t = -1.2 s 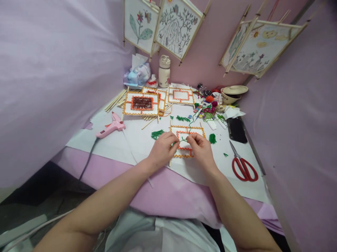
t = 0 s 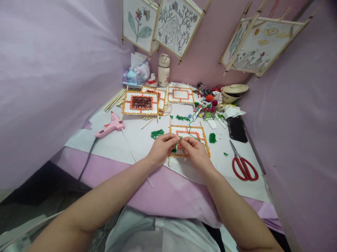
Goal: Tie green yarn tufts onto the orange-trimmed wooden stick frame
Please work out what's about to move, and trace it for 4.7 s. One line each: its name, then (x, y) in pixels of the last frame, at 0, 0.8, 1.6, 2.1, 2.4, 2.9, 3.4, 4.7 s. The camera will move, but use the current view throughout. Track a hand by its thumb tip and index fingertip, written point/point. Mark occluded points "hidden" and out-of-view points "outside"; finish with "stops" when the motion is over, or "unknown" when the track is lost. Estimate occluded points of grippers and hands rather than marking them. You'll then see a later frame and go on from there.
short green yarn piece: (180, 139) (182, 142) (184, 137) (186, 117) (186, 117) hidden hidden hidden
short green yarn piece: hidden hidden hidden hidden hidden hidden (159, 131) (180, 139)
left hand: (181, 138)/(179, 140) (183, 143)/(182, 146) (181, 144)/(181, 147) (169, 133)/(171, 136) (165, 130)/(167, 132) (149, 122)/(151, 121) (156, 132)/(157, 130) (174, 138)/(179, 139)
right hand: (180, 140)/(181, 146) (184, 140)/(183, 144) (185, 135)/(184, 137) (186, 115)/(185, 117) (190, 113)/(187, 113) (188, 125)/(194, 133) (162, 129)/(159, 129) (183, 140)/(185, 144)

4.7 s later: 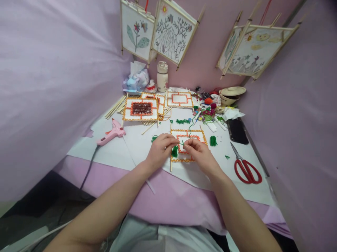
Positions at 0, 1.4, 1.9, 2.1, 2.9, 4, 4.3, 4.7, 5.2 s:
left hand: (175, 143)/(180, 144) (181, 143)/(180, 144) (182, 145)/(180, 143) (182, 144)/(181, 144) (184, 147)/(184, 148) (184, 147)/(182, 149) (181, 144)/(180, 145) stops
right hand: (184, 145)/(186, 148) (185, 147)/(185, 141) (185, 146)/(184, 148) (186, 146)/(185, 149) (185, 145)/(185, 147) (187, 147)/(186, 149) (186, 147)/(183, 146) (186, 147)/(184, 150) (189, 147)/(188, 149)

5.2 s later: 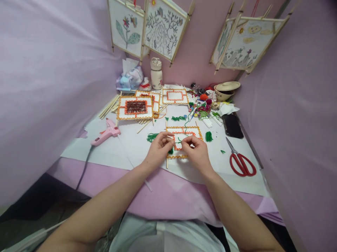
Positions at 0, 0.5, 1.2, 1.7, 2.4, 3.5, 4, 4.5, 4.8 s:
short green yarn piece: (179, 142) (179, 144) (179, 144) (179, 143) (184, 139) (178, 143) (178, 144) (180, 132) (182, 116)
left hand: (175, 142)/(173, 136) (177, 148)/(179, 145) (175, 146)/(176, 146) (174, 145)/(175, 146) (173, 141)/(174, 136) (181, 145)/(180, 148) (179, 144)/(180, 148) (174, 142)/(176, 146) (168, 137)/(171, 140)
right hand: (184, 143)/(182, 145) (181, 145)/(180, 147) (183, 144)/(182, 146) (185, 142)/(185, 145) (187, 140)/(187, 143) (180, 145)/(177, 143) (181, 143)/(180, 146) (181, 129)/(182, 133) (185, 114)/(183, 117)

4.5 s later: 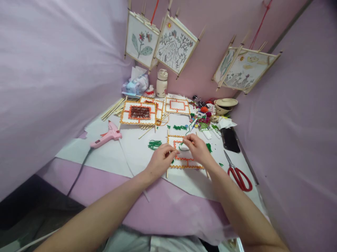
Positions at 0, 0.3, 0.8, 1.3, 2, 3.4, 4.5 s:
short green yarn piece: (183, 141) (185, 126) (184, 127) hidden hidden hidden hidden
long green yarn strand: (187, 133) (187, 133) (187, 133) (189, 143) (205, 130) stops
left hand: (177, 151)/(179, 155) (171, 146)/(174, 149) (169, 144)/(172, 147) (169, 143)/(171, 146) (151, 132)/(150, 126) (158, 136)/(157, 133) (154, 135)/(154, 135)
right hand: (184, 139)/(184, 143) (187, 124)/(185, 127) (191, 123)/(187, 122) (193, 149)/(191, 150) (210, 129)/(216, 123) (168, 136)/(165, 136) (171, 128)/(171, 130)

